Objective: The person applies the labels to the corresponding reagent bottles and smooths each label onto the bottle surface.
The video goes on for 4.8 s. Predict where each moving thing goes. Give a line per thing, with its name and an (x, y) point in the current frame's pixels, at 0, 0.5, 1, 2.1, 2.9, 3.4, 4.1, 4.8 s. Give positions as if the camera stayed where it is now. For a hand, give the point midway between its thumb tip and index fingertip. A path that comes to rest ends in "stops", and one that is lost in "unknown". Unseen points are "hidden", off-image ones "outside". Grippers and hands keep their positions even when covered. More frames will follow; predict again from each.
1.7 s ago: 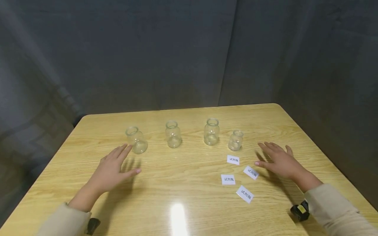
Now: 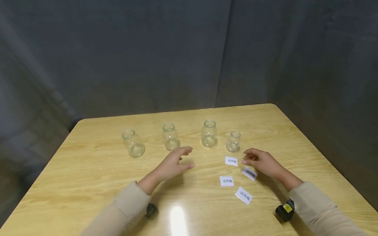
left hand: (195, 157) (211, 158) (218, 157) (226, 161) (229, 161) (228, 162) (229, 157) (226, 162)
right hand: (246, 158) (243, 158) (239, 159) (237, 162) (238, 161) (238, 159) (237, 156) (235, 159)

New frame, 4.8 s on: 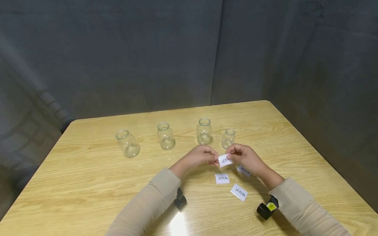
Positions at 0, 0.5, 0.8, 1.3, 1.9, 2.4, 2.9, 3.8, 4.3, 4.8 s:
left hand: (221, 160) (219, 159) (220, 158) (222, 159) (223, 161) (221, 161) (218, 160) (215, 159) (214, 158) (212, 157)
right hand: (229, 157) (230, 155) (229, 157) (225, 161) (222, 163) (224, 163) (224, 161) (227, 163) (229, 165) (235, 162)

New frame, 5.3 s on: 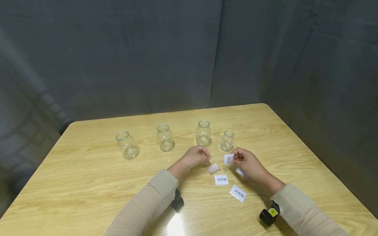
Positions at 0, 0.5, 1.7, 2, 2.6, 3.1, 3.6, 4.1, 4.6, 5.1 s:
white printed label: (229, 159) (226, 161) (228, 155) (228, 152) stops
left hand: (212, 159) (217, 159) (226, 155) (227, 153) (227, 149) stops
right hand: (234, 161) (232, 160) (234, 156) (235, 152) (236, 148) (235, 147) (236, 147) (236, 147) (236, 144) (234, 147)

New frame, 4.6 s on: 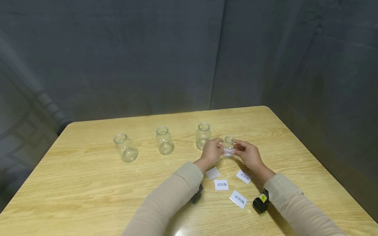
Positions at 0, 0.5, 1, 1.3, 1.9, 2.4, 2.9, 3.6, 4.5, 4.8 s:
left hand: (227, 147) (227, 149) (227, 151) (227, 152) (227, 151) (227, 150) (225, 156) (229, 170) (240, 173) (241, 172)
right hand: (236, 147) (234, 150) (235, 150) (236, 150) (236, 149) (235, 150) (239, 157) (247, 171) (249, 179) (249, 179)

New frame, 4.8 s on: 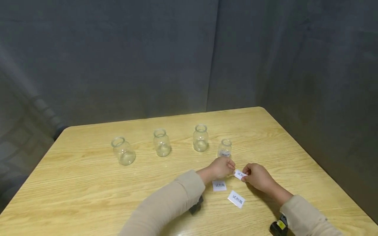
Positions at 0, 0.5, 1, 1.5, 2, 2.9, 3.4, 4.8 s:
white printed label: (240, 175) (240, 173) (236, 168) (233, 164) (229, 163) (224, 164) (223, 165) (220, 167)
left hand: (238, 172) (238, 173) (236, 167) (232, 164) (228, 162) (220, 163) (220, 163) (218, 166)
right hand: (246, 179) (245, 174) (242, 167) (239, 164) (231, 162) (226, 164) (227, 164) (223, 167)

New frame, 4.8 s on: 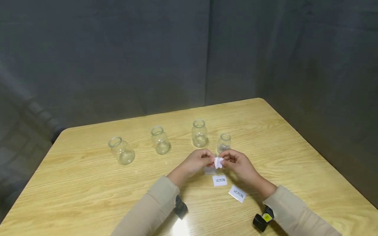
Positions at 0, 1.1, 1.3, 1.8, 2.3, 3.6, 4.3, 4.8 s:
white printed label: (219, 163) (216, 162) (219, 161) (214, 160) (210, 159) (202, 149) (203, 145) (201, 142)
blank label backing paper: (216, 162) (206, 162) (204, 164) (201, 170) (198, 170) stops
left hand: (217, 162) (204, 162) (202, 163) (201, 163) (206, 159) (201, 149) (200, 146) (199, 143)
right hand: (223, 162) (223, 162) (224, 161) (219, 159) (212, 157) (206, 149) (209, 145) (208, 141)

